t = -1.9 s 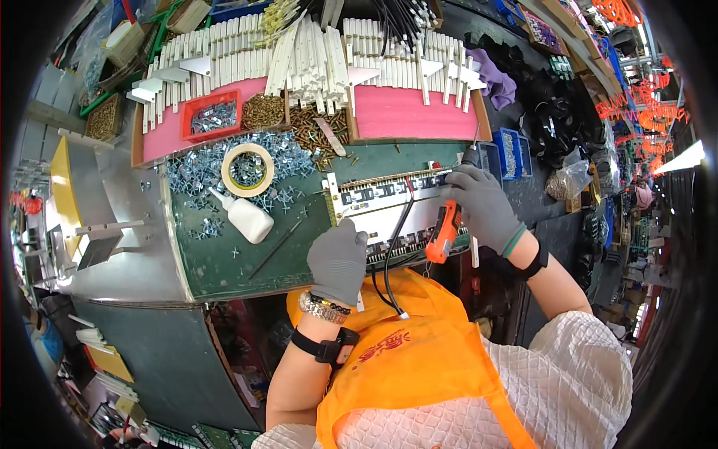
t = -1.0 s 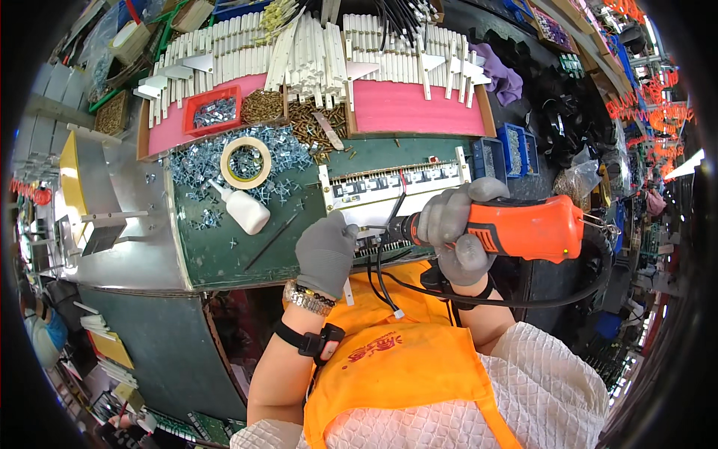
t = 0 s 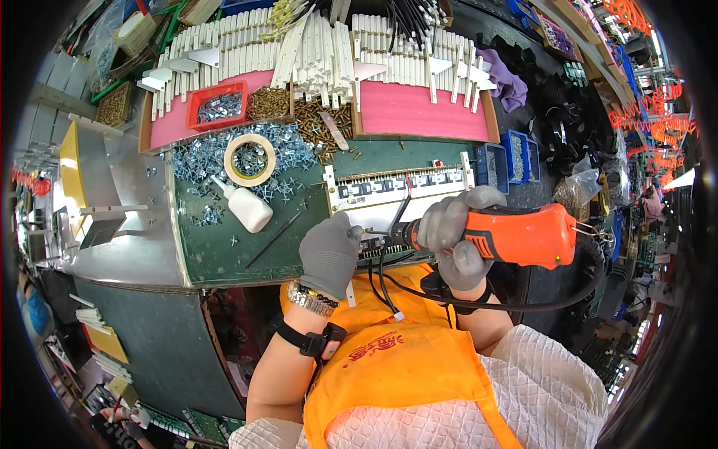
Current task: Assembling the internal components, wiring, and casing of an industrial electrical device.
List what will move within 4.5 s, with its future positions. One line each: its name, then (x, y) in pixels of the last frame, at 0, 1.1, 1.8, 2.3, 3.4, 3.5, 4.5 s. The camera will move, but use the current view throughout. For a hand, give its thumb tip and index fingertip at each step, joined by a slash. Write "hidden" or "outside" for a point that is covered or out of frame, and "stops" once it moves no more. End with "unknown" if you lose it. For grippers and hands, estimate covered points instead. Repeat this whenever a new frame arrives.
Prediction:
orange electric screwdriver: (489, 235) (463, 265) (600, 284) (511, 232) stops
roll of masking tape: (249, 159) (249, 159) (249, 159) (249, 159) (250, 174) (262, 179) (347, 234)
left hand: (358, 229)/(346, 232) (360, 227)/(349, 229) (354, 231)/(340, 234) (345, 244)/(339, 241) (248, 180)/(232, 176) (256, 187)/(240, 181) (327, 262)/(352, 243)
right hand: (454, 253)/(473, 191) (402, 275)/(423, 246) (570, 312)/(603, 242) (508, 238)/(504, 217) (401, 225)/(374, 222) (397, 227)/(370, 226) (439, 212)/(442, 210)

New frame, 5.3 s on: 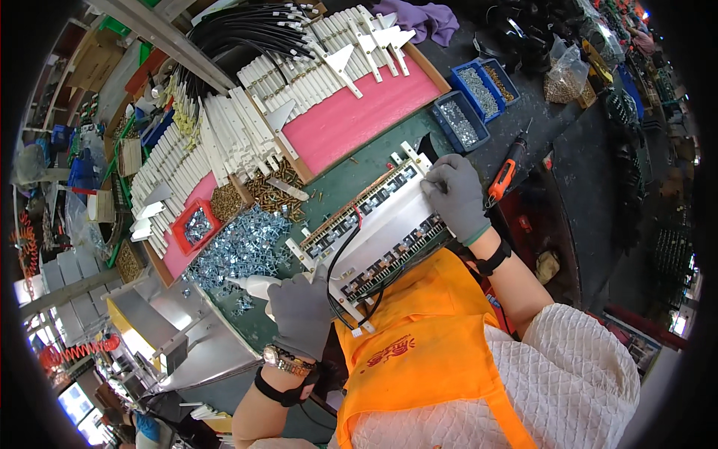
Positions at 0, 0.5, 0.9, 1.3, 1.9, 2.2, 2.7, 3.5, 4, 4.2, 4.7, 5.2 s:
flat metal cutting blade: (287, 189) (287, 189) (287, 189) (287, 189) (287, 189) (287, 189) (287, 189) (270, 182) (346, 264) (316, 270) (349, 257) (344, 265)
left hand: (313, 292)/(318, 269) (314, 286)/(318, 275) (316, 288)/(316, 274) (316, 288)/(313, 275) (320, 288)/(315, 278) (323, 287)/(317, 276) (322, 284)/(318, 276) (321, 282)/(317, 261) (311, 287)/(304, 270) (310, 289)/(304, 274) (307, 286)/(304, 275) (309, 289)/(301, 269)
right hand: (428, 185)/(434, 182) (423, 188)/(431, 187) (424, 186)/(430, 183) (425, 179)/(432, 171) (429, 213)/(422, 188) (384, 260)/(364, 239) (418, 232)/(400, 213) (292, 191)/(287, 181) (364, 264)/(366, 256) (343, 262)/(341, 257) (368, 256)/(372, 250) (359, 264)/(361, 260)

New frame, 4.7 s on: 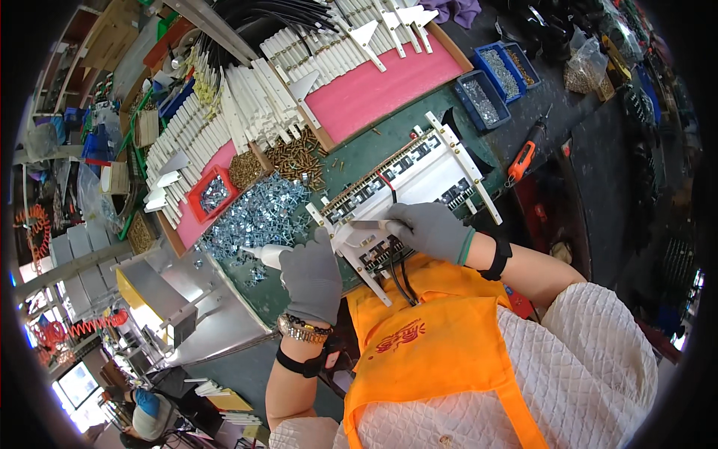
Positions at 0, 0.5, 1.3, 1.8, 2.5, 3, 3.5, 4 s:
roll of masking tape: hidden hidden (313, 245) (312, 245) (345, 256) (242, 222) stops
flat metal cutting blade: (370, 224) (363, 233) (348, 239) (345, 240) (322, 201) (305, 172) (303, 164) (303, 164)
white glue bottle: (271, 256) (271, 256) (271, 256) (271, 256) (271, 256) (271, 256) (278, 248) (356, 256)
left hand: (324, 254)/(322, 243) (327, 256)/(320, 236) (337, 262)/(331, 236) (334, 263)/(325, 241) (349, 287)/(355, 274) (250, 253)/(233, 256) (283, 237)/(268, 244) (362, 270)/(351, 248)
right hand: (389, 225)/(392, 220) (379, 232)/(381, 230) (373, 241)/(376, 241) (370, 242)/(373, 242) (366, 242)/(372, 240) (347, 204)/(333, 199) (368, 246)/(350, 236) (372, 264)/(364, 231)

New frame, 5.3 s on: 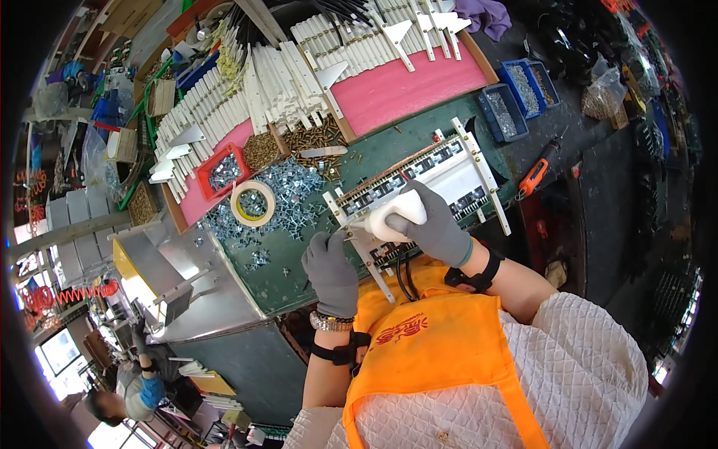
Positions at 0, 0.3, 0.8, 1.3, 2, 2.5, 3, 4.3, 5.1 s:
orange electric screwdriver: (537, 172) (537, 172) (537, 172) (537, 172) (537, 172) (537, 172) (537, 172) (531, 167) (669, 228)
white glue bottle: (395, 217) (394, 218) (394, 226) (455, 205) (490, 194) (492, 202) (501, 170) hidden hidden
left hand: (337, 249)/(341, 231) (337, 252)/(342, 231) (342, 258)/(347, 239) (344, 264)/(349, 242) (348, 263)/(346, 243) (350, 261)/(346, 243) (348, 264)/(344, 241) (298, 192)/(275, 172) (496, 82)/(508, 66)
right hand: (389, 222)/(397, 191) (389, 223)/(395, 198) (389, 229)/(399, 211) (455, 208)/(461, 192) (479, 197)/(495, 188) (481, 204)/(500, 201) (492, 172)/(504, 157) (537, 164)/(533, 153) (674, 236)/(673, 213)

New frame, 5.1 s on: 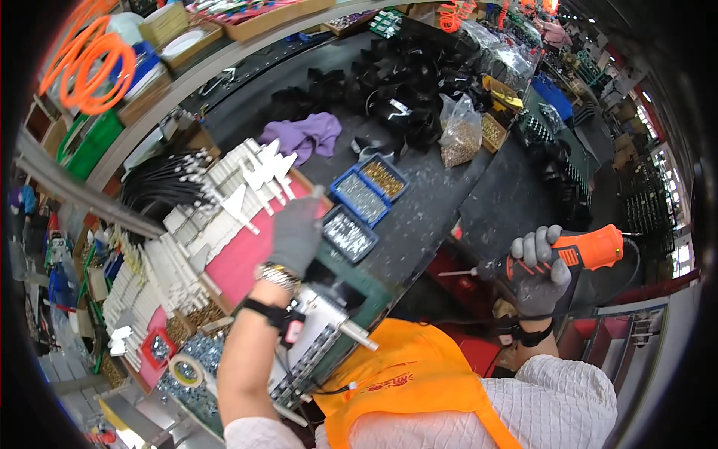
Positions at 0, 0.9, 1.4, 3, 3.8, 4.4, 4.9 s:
orange electric screwdriver: (555, 255) (557, 145) (544, 117) (505, 109) (517, 119) (515, 162) (529, 250)
curved glossy black plastic cover: (378, 147) (378, 147) (378, 147) (380, 140) (374, 146) (328, 235) (310, 254)
left hand: (315, 218)/(320, 196) (376, 176)/(371, 176) (396, 178)/(402, 179) (377, 148)/(368, 141) (365, 151)/(342, 141) (311, 249)/(296, 233) (270, 220)/(281, 228)
right hand: (562, 265)/(553, 236) (557, 155)/(546, 149) (548, 129)/(527, 105) (509, 109)/(498, 103) (516, 120)/(505, 112) (523, 150)/(506, 137) (541, 240)/(525, 216)

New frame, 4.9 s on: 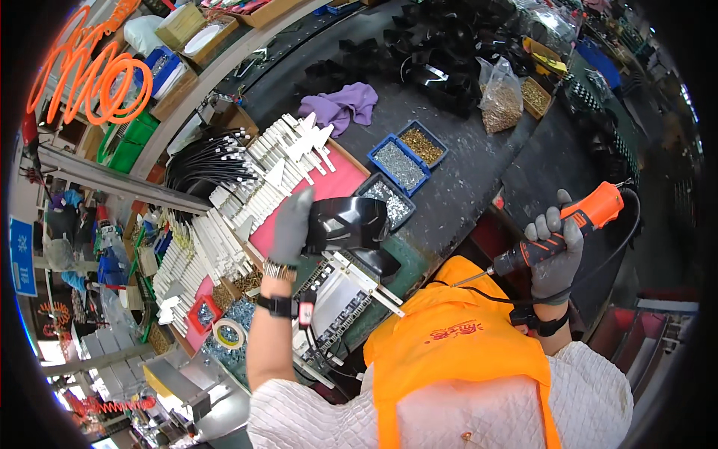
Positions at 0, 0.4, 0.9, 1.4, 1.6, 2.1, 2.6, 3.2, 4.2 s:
orange electric screwdriver: (561, 232) (551, 270) (469, 266) (450, 277) (450, 275) (436, 275) (451, 273) (449, 275) (396, 291)
curved glossy black plastic cover: (346, 223) (376, 253) (382, 262) (376, 258) (375, 262) (374, 267) (379, 270) (369, 261) (368, 261)
left hand: (308, 192)/(319, 199) (383, 225)/(379, 223) (404, 232)/(383, 232) (403, 230)/(377, 228) (399, 233)/(375, 233) (393, 254)/(380, 233) (407, 253)/(383, 236) (384, 258)/(370, 237) (383, 258)/(372, 236)
right hand: (574, 223)/(560, 194) (555, 268)/(550, 226) (450, 279)/(452, 219) (434, 298)/(436, 233) (438, 289)/(440, 227) (419, 292)/(420, 230) (445, 290)/(446, 219) (440, 291)/(441, 224) (367, 306)/(361, 275)

